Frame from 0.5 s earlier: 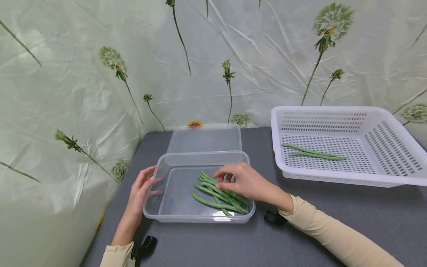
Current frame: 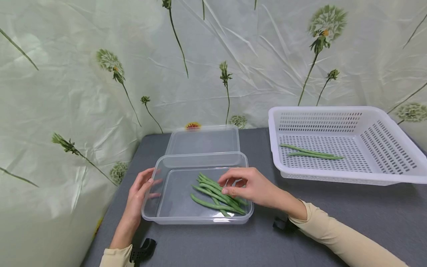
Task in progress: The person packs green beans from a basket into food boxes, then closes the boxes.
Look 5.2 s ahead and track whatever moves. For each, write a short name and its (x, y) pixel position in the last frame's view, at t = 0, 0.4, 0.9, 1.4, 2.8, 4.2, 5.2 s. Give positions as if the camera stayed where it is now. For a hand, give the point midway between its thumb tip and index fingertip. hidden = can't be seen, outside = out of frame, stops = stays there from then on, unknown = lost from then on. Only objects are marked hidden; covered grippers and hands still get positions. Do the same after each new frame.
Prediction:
green bean: (308, 151) (308, 151) (308, 151) (308, 151) (308, 151) (304, 148) (312, 134)
right hand: (219, 189) (237, 183) (264, 172) (290, 157) (299, 141) (296, 146) (303, 125)

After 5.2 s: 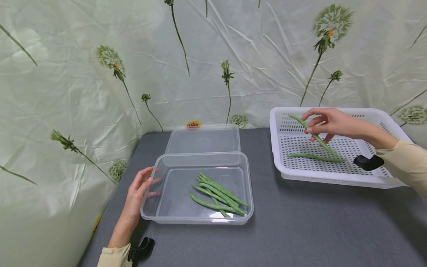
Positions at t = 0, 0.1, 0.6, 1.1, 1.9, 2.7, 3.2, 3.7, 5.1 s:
green bean: (315, 136) (316, 136) (312, 137) (290, 143) (233, 167) (218, 197) (219, 201) stops
right hand: (305, 126) (307, 125) (303, 127) (283, 132) (225, 161) (211, 193) (211, 190) (218, 185) (306, 148)

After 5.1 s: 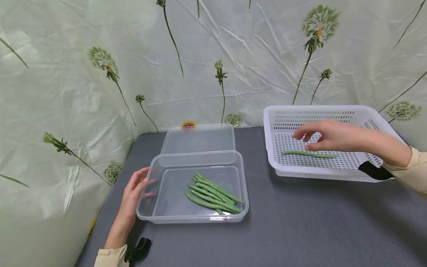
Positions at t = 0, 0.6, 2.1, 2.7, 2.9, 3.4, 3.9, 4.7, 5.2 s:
green bean: (309, 154) (309, 154) (307, 139) (311, 130) (311, 130) (290, 135) (259, 147) (218, 170) (220, 183)
right hand: (298, 145) (302, 148) (299, 132) (305, 124) (303, 123) (283, 127) (253, 140) (209, 168) (210, 175)

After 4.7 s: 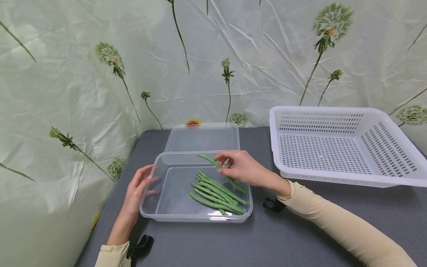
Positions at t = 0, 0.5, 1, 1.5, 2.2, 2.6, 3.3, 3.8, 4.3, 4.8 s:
green bean: (223, 170) (224, 183) (226, 184) (226, 184) (226, 184) (226, 184) (226, 184) (226, 184) hidden hidden
clear plastic lid: (203, 142) (203, 142) (203, 142) (203, 142) (201, 140) (200, 126) (192, 116) (189, 131) (193, 166) (195, 181)
left hand: (149, 170) (150, 171) (147, 166) (157, 154) (161, 150) (159, 139) (144, 131) (139, 146) (141, 154) (149, 167)
right hand: (214, 168) (214, 175) (226, 150) (237, 140) (238, 140) (239, 132) (239, 124) (245, 135) (246, 152) (242, 167)

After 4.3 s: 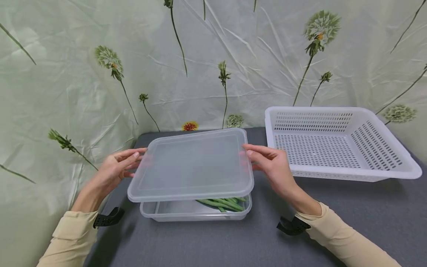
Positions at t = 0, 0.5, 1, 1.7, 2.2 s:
clear plastic lid: (193, 165) (196, 179) (200, 182) stops
left hand: (141, 154) (149, 168) (152, 171) (172, 164) (180, 160)
right hand: (244, 150) (241, 165) (244, 169) (226, 164) (212, 162)

